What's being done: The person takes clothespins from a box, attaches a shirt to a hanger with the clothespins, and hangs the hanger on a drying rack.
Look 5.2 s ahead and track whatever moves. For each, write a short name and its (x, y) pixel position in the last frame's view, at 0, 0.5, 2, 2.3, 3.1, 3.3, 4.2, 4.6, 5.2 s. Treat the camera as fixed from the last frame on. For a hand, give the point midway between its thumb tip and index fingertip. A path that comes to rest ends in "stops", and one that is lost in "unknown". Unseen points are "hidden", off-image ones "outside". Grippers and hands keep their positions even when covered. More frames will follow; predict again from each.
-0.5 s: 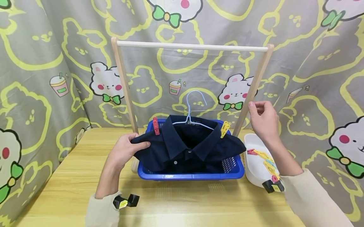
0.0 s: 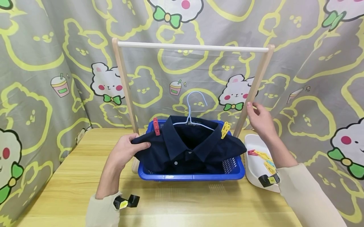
navy shirt on light blue hanger: (189, 150) (189, 150) (189, 148) (188, 143) (187, 126) (184, 118) (185, 117) (186, 121) (187, 122)
yellow clothespin: (226, 130) (226, 129) (225, 129) (224, 122) (225, 93) (220, 77) (220, 76) (221, 82) (221, 79)
left hand: (147, 146) (146, 146) (146, 144) (144, 137) (142, 110) (140, 100) (143, 97) (145, 103) (152, 108)
right hand: (252, 102) (247, 106) stops

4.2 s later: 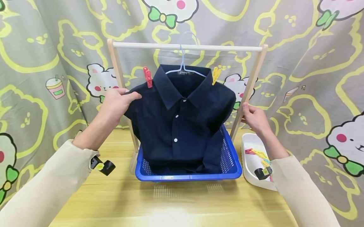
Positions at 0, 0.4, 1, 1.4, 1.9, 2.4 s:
left hand: (138, 98) (140, 103) (147, 108) (145, 109) (146, 107) (134, 98)

